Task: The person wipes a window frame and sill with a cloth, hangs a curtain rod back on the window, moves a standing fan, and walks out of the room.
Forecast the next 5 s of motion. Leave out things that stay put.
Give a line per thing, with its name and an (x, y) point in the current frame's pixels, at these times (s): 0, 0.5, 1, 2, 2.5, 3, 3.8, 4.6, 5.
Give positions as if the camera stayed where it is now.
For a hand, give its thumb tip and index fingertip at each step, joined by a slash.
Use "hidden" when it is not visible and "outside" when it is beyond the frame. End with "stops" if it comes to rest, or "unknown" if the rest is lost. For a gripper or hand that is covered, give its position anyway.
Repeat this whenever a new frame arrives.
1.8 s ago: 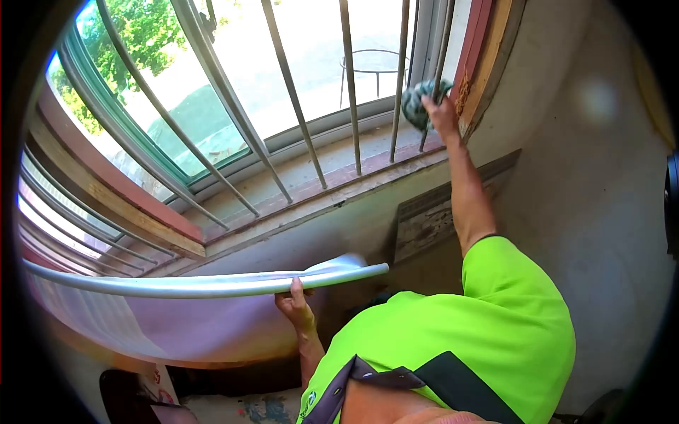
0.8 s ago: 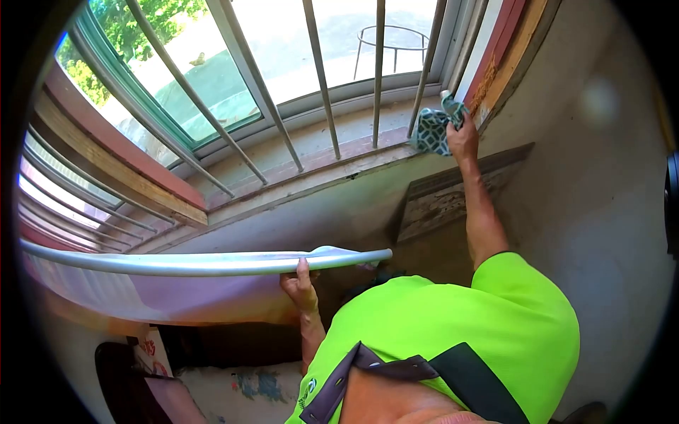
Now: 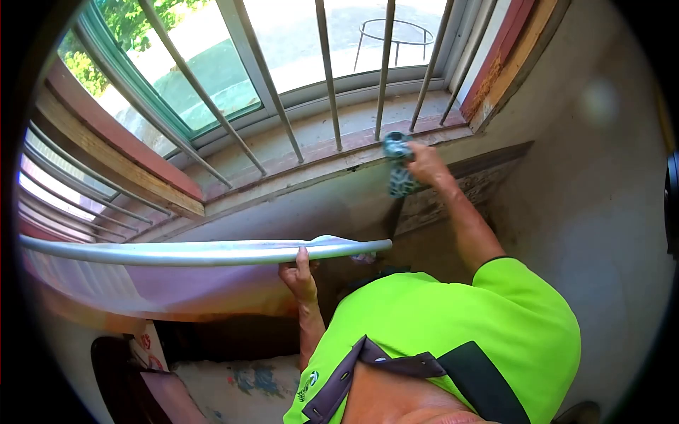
green patterned cloth: (399, 164) (328, 194) (339, 224) (312, 245) (238, 227) (80, 62) hidden hidden hidden
curtain rod with purple floral curtain: (191, 267) (188, 271) (156, 276) (136, 294) (100, 276) (80, 252) (77, 251) (73, 229) (76, 227)
left hand: (302, 249)/(301, 247) (299, 251)/(298, 250) (298, 253)/(298, 253) (226, 284)/(228, 286) (196, 270)/(197, 273) (193, 270)/(197, 270) (186, 271)/(190, 271) (170, 300)/(178, 303) (176, 295)/(183, 298)
right hand: (413, 154)/(411, 144) (346, 197)/(342, 189) (337, 215)/(338, 209) (310, 236)/(312, 232) (237, 218)/(234, 212) unknown

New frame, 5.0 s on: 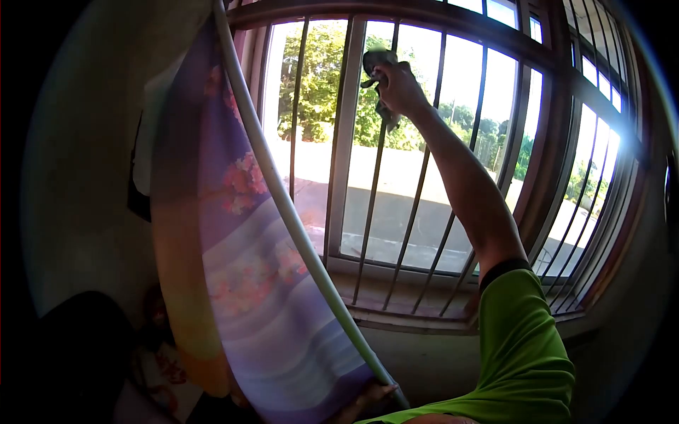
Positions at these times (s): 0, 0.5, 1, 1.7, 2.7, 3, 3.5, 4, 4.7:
green patterned cloth: (380, 76) (489, 82) (539, 160) (471, 324) (496, 233) (501, 199) (446, 323) (456, 287) (426, 325)
curtain rod with purple floral curtain: (265, 228) (253, 228) (264, 250) (273, 274) (274, 279) (275, 280) (277, 300) (279, 302) (282, 304)
right hand: (382, 73)/(378, 63) (500, 58)/(502, 50) (533, 129)/(534, 132) (475, 310)/(476, 309) unknown

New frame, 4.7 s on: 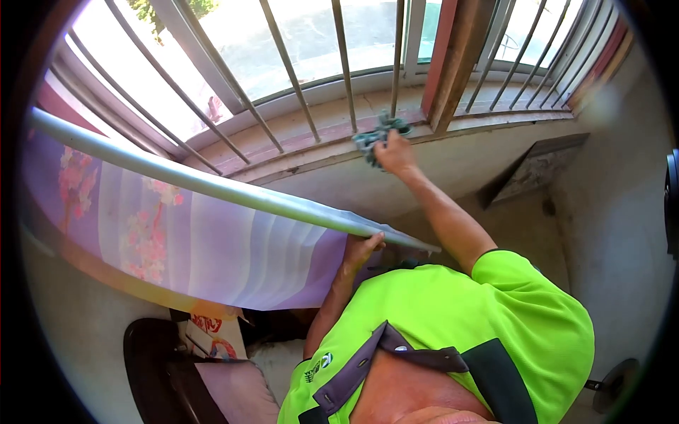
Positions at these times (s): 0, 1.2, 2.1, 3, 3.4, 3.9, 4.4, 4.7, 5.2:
green patterned cloth: (376, 140) (417, 109) (406, 124) (410, 133) (290, 161) (236, 192) (250, 184) (343, 156) (363, 144)
curtain rod with purple floral curtain: (202, 210) (209, 211) (212, 217) (204, 221) (188, 226) (181, 225) (186, 227) (170, 236) (153, 251)
left hand: (382, 234)/(381, 231) (384, 233)/(382, 231) (383, 231)/(382, 228) (377, 237)/(375, 234) (363, 252)/(360, 249) (353, 262)/(350, 260) (343, 259)/(340, 257) (318, 249)/(318, 252) (310, 264)/(310, 264)
right hand: (379, 141)/(389, 137) (423, 125)/(437, 99) (411, 130)/(418, 117) (413, 141)/(416, 128) (304, 165)/(297, 153) (248, 191)/(230, 185) (270, 185)/(253, 180) (360, 157)/(349, 144) (371, 150)/(369, 136)

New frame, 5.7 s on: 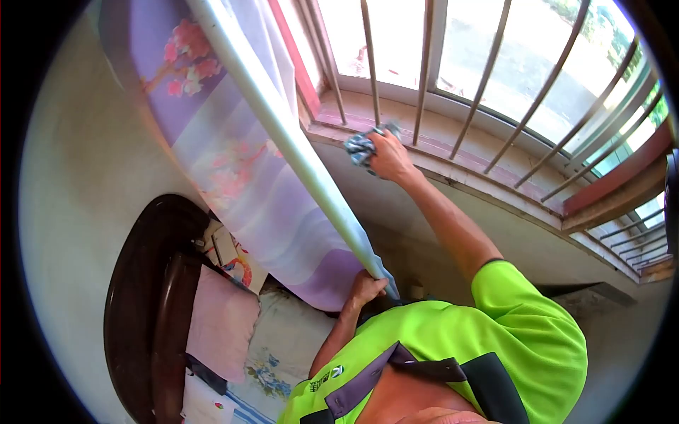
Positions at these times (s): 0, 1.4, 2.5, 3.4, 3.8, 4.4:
green patterned cloth: (364, 147) (364, 151) (432, 168) (468, 187) (515, 214) (483, 211)
curtain rod with purple floral curtain: (260, 148) (266, 152) (269, 149) (300, 144) (316, 149) (318, 162)
left hand: (385, 281)/(382, 278) (379, 266)/(378, 267) (399, 270)/(398, 265) (439, 280)/(441, 274) (451, 273)/(452, 269) (448, 273)/(451, 268)
right hand: (375, 154)/(369, 137) (381, 161)/(379, 148) (446, 180)/(439, 157) (482, 196)/(478, 175) (527, 223)/(532, 210) (497, 217)/(500, 205)

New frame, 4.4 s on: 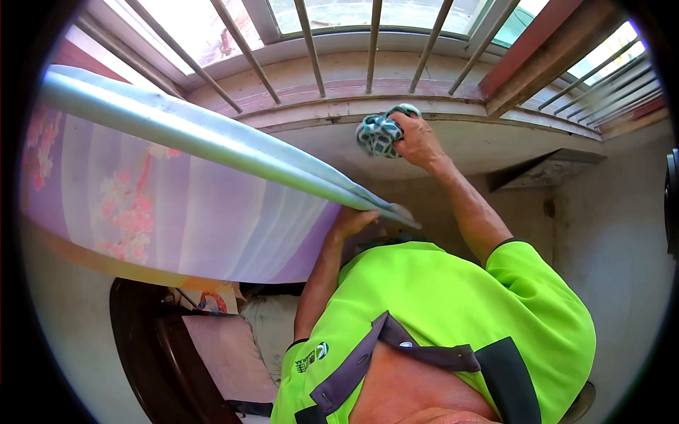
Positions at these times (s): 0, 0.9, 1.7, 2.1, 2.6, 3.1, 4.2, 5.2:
green patterned cloth: (381, 134) (360, 113) (350, 144) (361, 150) (306, 133) (284, 118) (114, 89) hidden
curtain rod with purple floral curtain: (196, 175) (270, 180) (262, 180) (259, 184) (192, 184) (174, 186) (116, 194) (115, 115)
left hand: (378, 212)/(380, 205) (364, 222)/(365, 219) (360, 224)/(358, 222) (357, 225)/(355, 219) (351, 231)/(351, 224) (350, 232)/(350, 227) (343, 233)/(348, 226) (315, 205)/(321, 200)
right hand: (400, 133)/(398, 119) (378, 109)/(364, 94) (365, 143)/(344, 132) (367, 140)/(356, 134) (317, 118)/(311, 105) (299, 117)/(290, 105) (127, 114)/(111, 95) unknown

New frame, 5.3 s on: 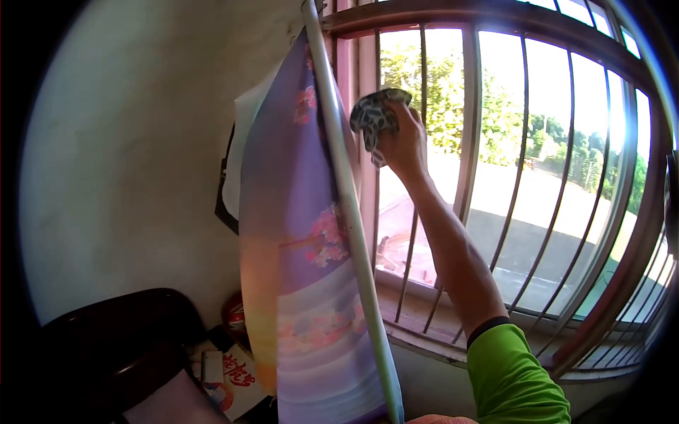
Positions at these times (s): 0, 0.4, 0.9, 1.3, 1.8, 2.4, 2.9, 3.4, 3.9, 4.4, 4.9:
green patterned cloth: (375, 117) (430, 35) (454, 91) (443, 180) (404, 66) (397, 262) (444, 351) (535, 365) (449, 351) (406, 347) (399, 332)
curtain rod with purple floral curtain: (324, 238) (330, 232) (339, 241) (342, 256) (349, 247) (336, 306) (321, 309) (319, 313) (313, 324) (310, 312) (311, 309)
left hand: (401, 406)/(405, 406) (404, 410)/(408, 410) (406, 418)/(410, 418) outside outside outside outside outside outside outside outside
right hand: (393, 130)/(390, 102) (450, 45)/(445, 19) (466, 100)/(454, 81) (458, 181)/(450, 167) (417, 71)/(414, 49) (408, 268)/(400, 259) (455, 357)/(455, 346) (533, 370)/(542, 362) (455, 362)/(458, 348) (413, 350)/(418, 342) (410, 343)/(410, 333)

